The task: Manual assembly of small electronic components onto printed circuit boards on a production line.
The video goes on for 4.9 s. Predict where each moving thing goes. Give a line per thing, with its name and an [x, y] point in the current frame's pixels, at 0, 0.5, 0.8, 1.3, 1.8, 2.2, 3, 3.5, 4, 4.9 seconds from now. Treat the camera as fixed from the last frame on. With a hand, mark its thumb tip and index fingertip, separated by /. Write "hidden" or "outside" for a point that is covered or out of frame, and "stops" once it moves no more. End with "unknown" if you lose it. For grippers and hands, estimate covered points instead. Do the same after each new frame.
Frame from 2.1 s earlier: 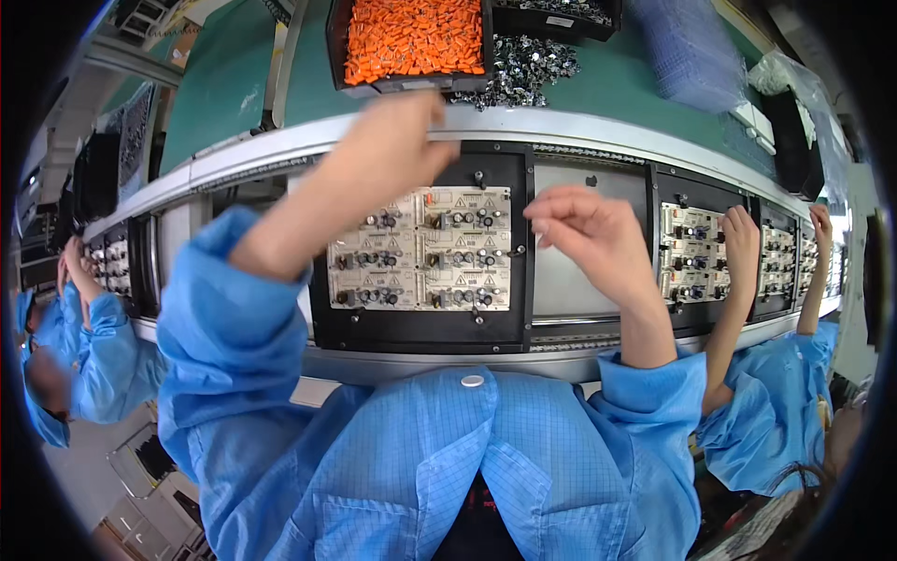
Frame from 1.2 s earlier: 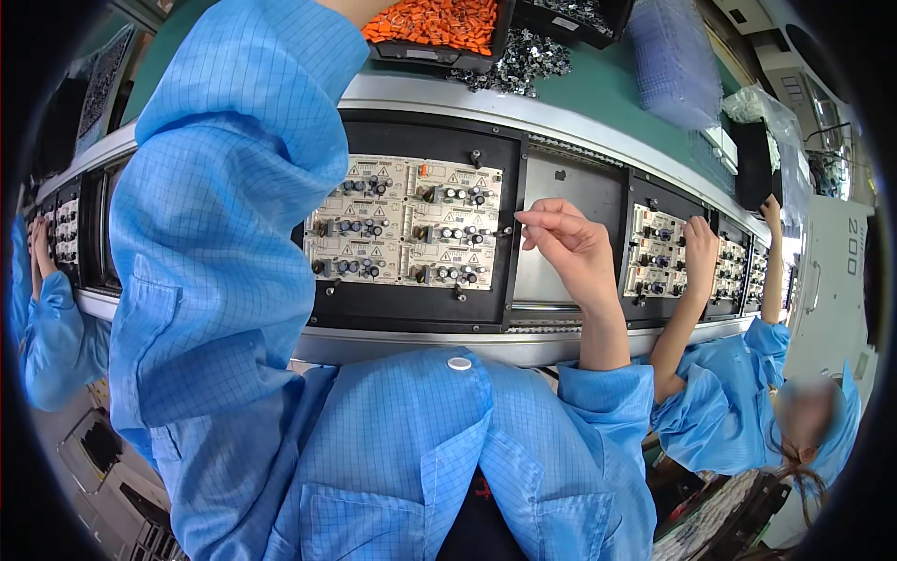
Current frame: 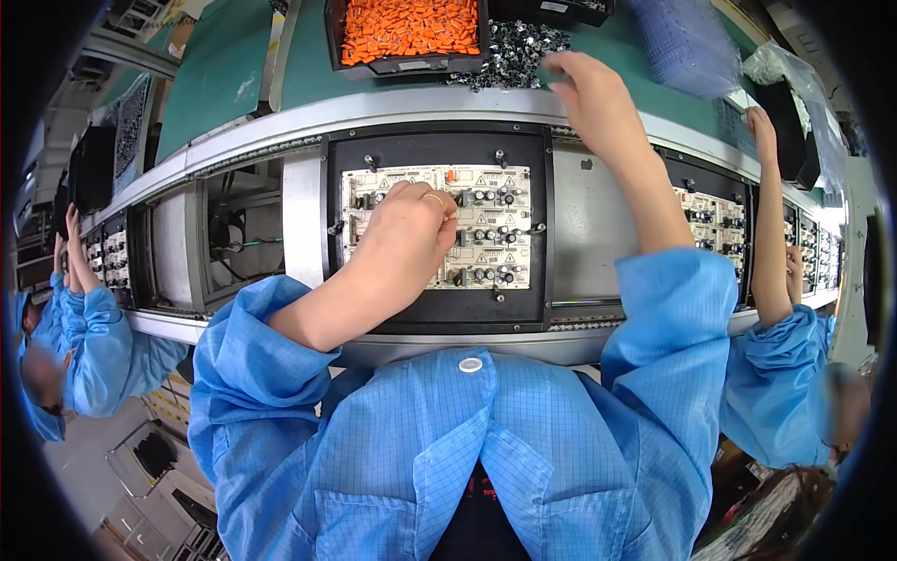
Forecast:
small orange capacitor: hidden hidden hidden hidden hidden hidden [440, 247] [455, 259] [456, 255] [450, 252]
left hand: [450, 224]/[450, 210] [443, 223]/[440, 217] [445, 221]/[442, 215] outside outside [403, 26]/[401, 22] [437, 256]/[440, 240] [444, 266]/[448, 250] [448, 266]/[449, 254] [357, 12]/[356, 11]
right hand: [557, 85]/[550, 66] [534, 67]/[534, 56] [538, 67]/[543, 61] [545, 152]/[540, 136] [559, 267]/[553, 256] [547, 262]/[543, 241] [537, 262]/[533, 252] [543, 57]/[548, 37] [562, 61]/[560, 54] [475, 201]/[462, 182]

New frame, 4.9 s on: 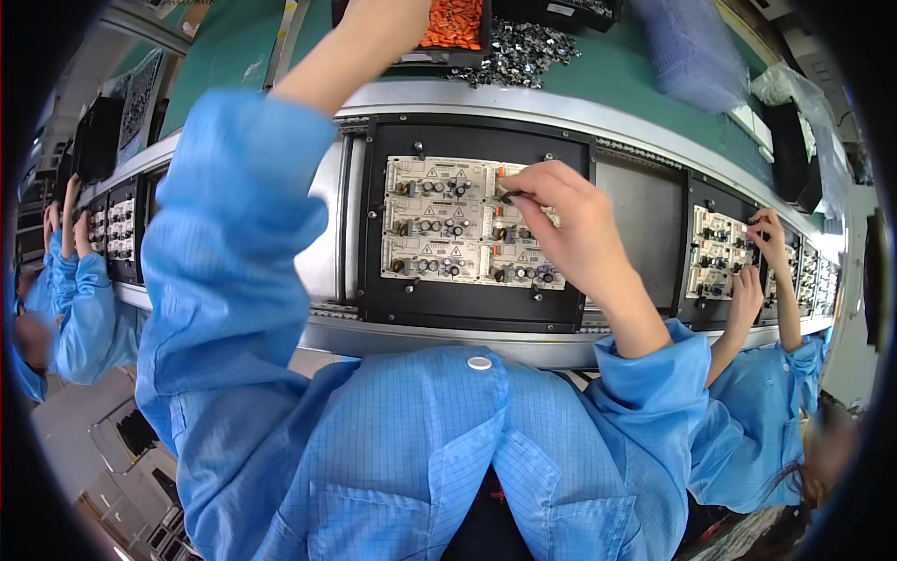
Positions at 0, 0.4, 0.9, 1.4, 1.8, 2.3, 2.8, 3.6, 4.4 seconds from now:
left hand: outside outside outside [393, 164]/[393, 156] [403, 172]/[400, 164] [426, 129]/[417, 118] outside [394, 193]/[396, 180] [398, 215]/[403, 205]
right hand: [522, 200]/[512, 180] [492, 172]/[479, 145] [565, 82]/[569, 59] [577, 60]/[578, 46] [599, 81]/[597, 71] [548, 212]/[541, 190] [498, 212]/[476, 186] [546, 60]/[550, 42] [604, 187]/[607, 165]

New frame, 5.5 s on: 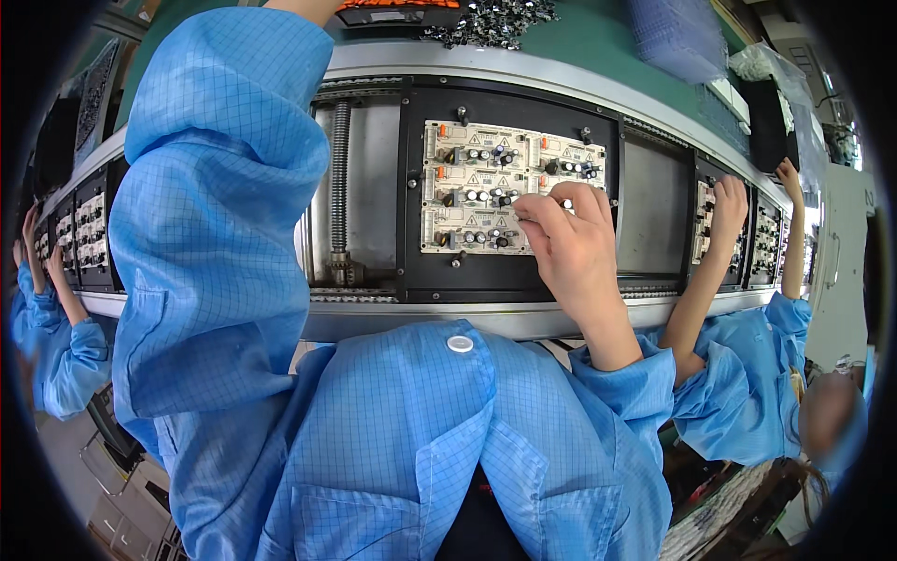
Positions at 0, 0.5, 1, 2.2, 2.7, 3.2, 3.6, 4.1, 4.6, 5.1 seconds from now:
black pallet with circuit board panel: [91, 231] [91, 231] [91, 231] [91, 231] [91, 231] [153, 214] [236, 199] [511, 198] stops
small orange capacitor: hidden hidden [455, 217] [536, 219] hidden hidden hidden hidden hidden hidden
small black and silver component: hidden hidden hidden hidden hidden hidden hidden hidden [652, 58] [635, 180]
left hand: outside [416, 66]/[411, 64] [431, 229]/[432, 219] [426, 190]/[450, 180] [196, 207]/[147, 255] [223, 258]/[210, 257] [295, 265]/[300, 257] [576, 267]/[578, 265] [735, 419]/[740, 409] outside
right hand: [530, 223]/[523, 205] [544, 228]/[531, 210] [593, 215]/[593, 202] [541, 264]/[543, 259] [619, 254]/[614, 253] [605, 264]/[598, 246] [667, 99]/[658, 75] [623, 57]/[616, 37] [653, 45]/[647, 45] [642, 182]/[632, 173]

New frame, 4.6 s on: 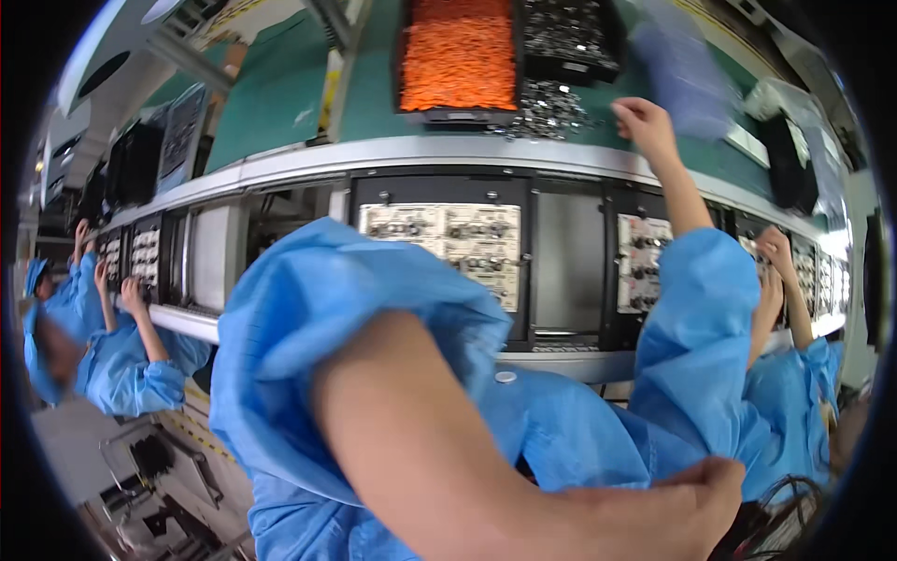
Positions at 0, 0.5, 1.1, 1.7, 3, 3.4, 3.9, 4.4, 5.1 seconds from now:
small black and silver component: [617, 118] [577, 239] [524, 212] [517, 213] [463, 263] [447, 281] [439, 292] [500, 252] [546, 220]
left hand: [598, 460]/[583, 443] [466, 28]/[459, 23] [458, 25]/[449, 25] [437, 33]/[438, 31] [447, 258]/[461, 263] [435, 274]/[448, 274] [425, 287]/[437, 284] [423, 273]/[445, 274] [385, 223]/[410, 209]
right hand: [613, 104]/[612, 105] [582, 240]/[574, 234] [541, 218]/[528, 204] [540, 222]/[522, 206] [482, 266]/[488, 247] [460, 287]/[471, 278] [449, 300]/[474, 281] [500, 265]/[527, 233] [562, 222]/[557, 195]

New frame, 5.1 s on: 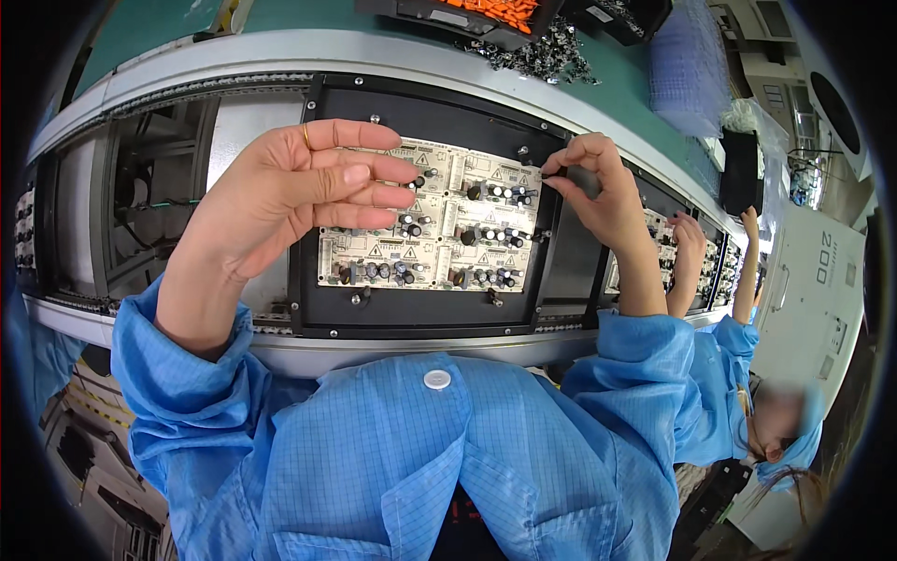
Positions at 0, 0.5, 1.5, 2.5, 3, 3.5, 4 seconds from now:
left hand: [364, 163]/[394, 141] [358, 171]/[387, 151] [416, 168]/[417, 148] [453, 161]/[447, 151] outside outside outside
right hand: [556, 183]/[567, 154] [557, 183]/[564, 161] [613, 97]/[618, 76] [625, 216]/[617, 201] [542, 217]/[531, 204] [538, 220]/[540, 195] [536, 205]/[539, 182]

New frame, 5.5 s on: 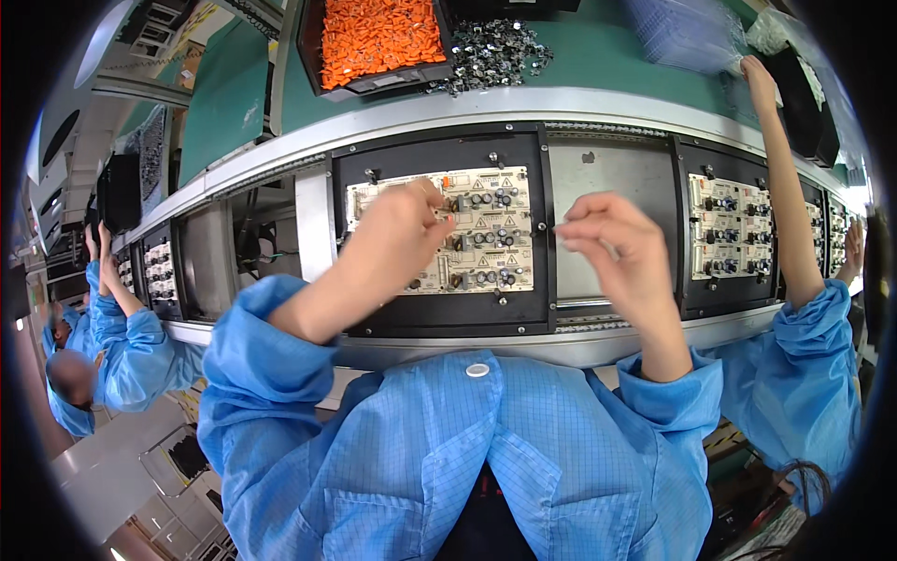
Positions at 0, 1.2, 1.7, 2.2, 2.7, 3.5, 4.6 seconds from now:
left hand: [445, 221]/[439, 209] [368, 40]/[368, 32] [442, 262]/[442, 248] [451, 269]/[451, 262] [434, 132]/[416, 133] [351, 5]/[348, 8] [365, 195]/[364, 188]
right hand: [577, 243]/[569, 224] [554, 216]/[547, 195] [524, 74]/[511, 59] [524, 75]/[517, 64] [528, 191]/[514, 181] [445, 179]/[421, 163] [502, 93]/[494, 82]

